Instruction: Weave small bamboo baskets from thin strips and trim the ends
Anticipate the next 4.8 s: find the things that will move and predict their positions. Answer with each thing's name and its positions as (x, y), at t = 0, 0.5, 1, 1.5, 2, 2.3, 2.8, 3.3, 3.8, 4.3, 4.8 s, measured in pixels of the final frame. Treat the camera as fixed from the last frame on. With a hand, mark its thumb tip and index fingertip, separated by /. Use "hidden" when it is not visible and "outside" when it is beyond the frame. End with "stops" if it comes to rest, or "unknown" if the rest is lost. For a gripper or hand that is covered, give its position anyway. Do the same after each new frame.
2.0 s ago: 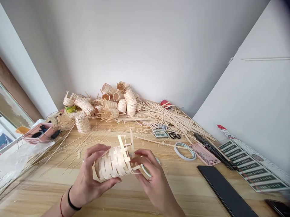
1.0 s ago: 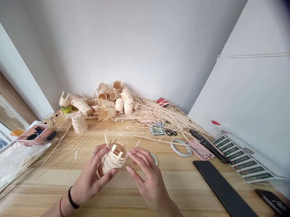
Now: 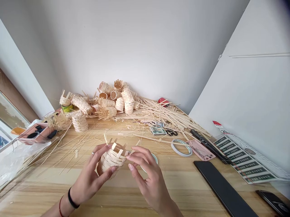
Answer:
small woven bamboo basket: (111, 160) (116, 160) (122, 174) (120, 170) (121, 171) (121, 170) (121, 170) (121, 176) (121, 201) (121, 196) (122, 186)
left hand: (112, 166)/(111, 148) (109, 170)/(114, 157) (113, 183)/(124, 177) (111, 179)/(124, 174) (112, 180)/(122, 171) (112, 180)/(119, 167) (111, 182)/(119, 167) (110, 190)/(118, 165) outside/(121, 184) (111, 205)/(126, 177) (115, 194)/(126, 175)
right hand: (133, 164)/(126, 159) (147, 152)/(141, 152) (136, 158)/(135, 155) (137, 158)/(137, 148) (136, 160)/(134, 156) (136, 161)/(131, 157) (136, 163)/(129, 158) (140, 157)/(131, 154) (133, 169)/(129, 169) (134, 163)/(135, 166) (135, 163)/(137, 170)

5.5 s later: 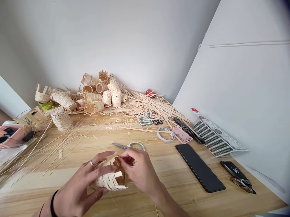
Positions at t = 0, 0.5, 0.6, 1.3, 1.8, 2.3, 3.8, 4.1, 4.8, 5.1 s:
small woven bamboo basket: (109, 174) (109, 176) (109, 177) (107, 177) (108, 178) (100, 161) (103, 158) stops
left hand: (101, 183)/(114, 168) (102, 187)/(114, 169) (102, 187)/(114, 169) (99, 190)/(108, 165) (96, 189)/(106, 162) (96, 156)/(97, 139) (100, 167)/(100, 145) (99, 171)/(102, 146) (99, 172)/(101, 147) (99, 165)/(100, 144)
right hand: (120, 157)/(118, 162) (119, 156)/(121, 163) (119, 156)/(120, 160) (118, 156)/(116, 153) (118, 157)/(113, 156) (111, 171)/(119, 137) (112, 162)/(111, 145) (112, 163)/(110, 147) (112, 164)/(111, 149) (111, 168)/(114, 141)

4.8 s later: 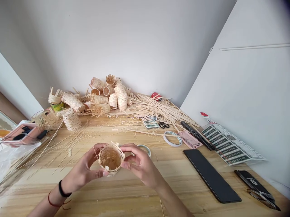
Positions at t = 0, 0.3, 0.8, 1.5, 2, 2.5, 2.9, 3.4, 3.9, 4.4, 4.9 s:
small woven bamboo basket: (111, 160) (110, 159) (109, 165) (112, 161) (114, 160) (115, 161) (114, 159) (116, 153) (99, 146) (93, 146) (92, 147)
white-handled scissors: (138, 151) (138, 151) (138, 151) (138, 151) (138, 151) (138, 151) (138, 151) (138, 151) (138, 151) (135, 149) (135, 145)
left hand: (107, 171)/(108, 147) (107, 164)/(107, 144) (104, 154)/(107, 142) (112, 186)/(110, 145) (108, 176)/(109, 141) (112, 180)/(111, 143) (111, 174)/(109, 141) (112, 171)/(110, 143) (101, 152)/(100, 136) (83, 142)/(98, 139) (84, 139)/(99, 138)
right hand: (120, 164)/(118, 149) (119, 168)/(121, 142) (117, 166)/(113, 160) (120, 157)/(116, 149) (114, 181)/(119, 140) (117, 183)/(119, 142) (116, 177)/(122, 138) (117, 167)/(122, 142) (131, 153)/(126, 146) (138, 154)/(131, 146) (137, 150)/(129, 143)

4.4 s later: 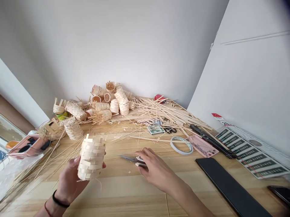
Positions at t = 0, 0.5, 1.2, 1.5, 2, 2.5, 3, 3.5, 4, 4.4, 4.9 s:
small woven bamboo basket: (92, 158) (90, 159) (94, 162) (99, 163) (101, 154) (101, 156) (98, 153) (96, 154) (97, 157) stops
white-handled scissors: (137, 161) (135, 157) (133, 159) (134, 158) (134, 157) (133, 164) (133, 159) (133, 156) (130, 165) stops
left hand: (81, 154)/(98, 150) (82, 152)/(98, 149) (91, 153)/(100, 152) (90, 148)/(107, 154) (99, 165)/(99, 163) (96, 159)/(101, 159) (90, 155)/(99, 148) (87, 155)/(97, 146) (90, 161)/(98, 150) (95, 165)/(101, 151) (94, 164)/(100, 150)
right hand: (143, 166)/(134, 156) (141, 161)/(132, 153) (136, 162)/(130, 153) (136, 161)/(131, 152) (135, 163)/(130, 153) (131, 174)/(128, 161) (129, 166)/(130, 158) (132, 162)/(130, 153) (128, 175)/(127, 163) (127, 177)/(126, 165) (126, 180)/(126, 169)

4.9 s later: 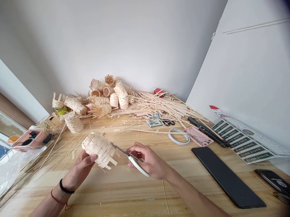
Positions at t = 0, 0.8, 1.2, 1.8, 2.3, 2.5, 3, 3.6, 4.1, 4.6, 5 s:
small woven bamboo basket: (99, 149) (96, 150) (97, 157) (102, 166) (89, 150) (91, 152) (102, 158) (108, 160) (112, 164) (114, 159) (114, 158)
white-handled scissors: (129, 156) (129, 152) (128, 155) (126, 159) (131, 152) (128, 155) (127, 158) (129, 157) (128, 156) (131, 152) (132, 150)
left hand: (95, 154)/(100, 142) (87, 152)/(100, 141) (88, 156)/(99, 154) (92, 174)/(109, 156) (77, 152)/(90, 136) (77, 149)/(89, 138) (94, 148)/(105, 149) (100, 149)/(110, 147) (101, 150)/(112, 148) (106, 170)/(108, 143) (111, 166)/(112, 160)
right hand: (126, 168)/(126, 159) (125, 160)/(126, 155) (126, 163)/(126, 155) (122, 170)/(122, 159) (128, 160)/(128, 152) (126, 164)/(125, 155) (125, 166)/(123, 156) (124, 167)/(124, 155) (121, 166)/(124, 154) (124, 160)/(127, 151) (125, 157)/(128, 149)

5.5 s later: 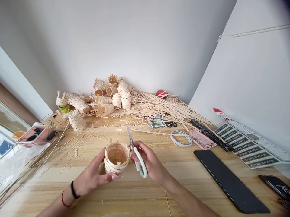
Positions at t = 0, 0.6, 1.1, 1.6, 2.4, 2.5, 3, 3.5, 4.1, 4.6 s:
small woven bamboo basket: (117, 159) (106, 151) (99, 148) (98, 149) (100, 149) (100, 150) (100, 150) (100, 150) (101, 149) (99, 148)
white-handled scissors: (135, 149) (134, 150) (129, 158) (126, 160) (128, 162) (129, 162) (129, 164) (131, 165) (132, 165) (130, 167)
left hand: (115, 173)/(117, 149) (98, 150)/(109, 145) (95, 152)/(102, 138) (96, 156)/(104, 144) (102, 154)/(108, 142) (102, 154)/(108, 141) (99, 155)/(107, 143) (101, 158)/(109, 145) (103, 158)/(108, 144) (102, 155)/(105, 140)
right hand: (128, 154)/(130, 149) (128, 156)/(129, 150) (124, 167)/(125, 158) (123, 173)/(122, 157) (122, 171)/(124, 167) (122, 170)/(125, 169) (123, 172)/(128, 174) (124, 175)/(125, 171) (124, 175)/(133, 176) (121, 175)/(134, 177)

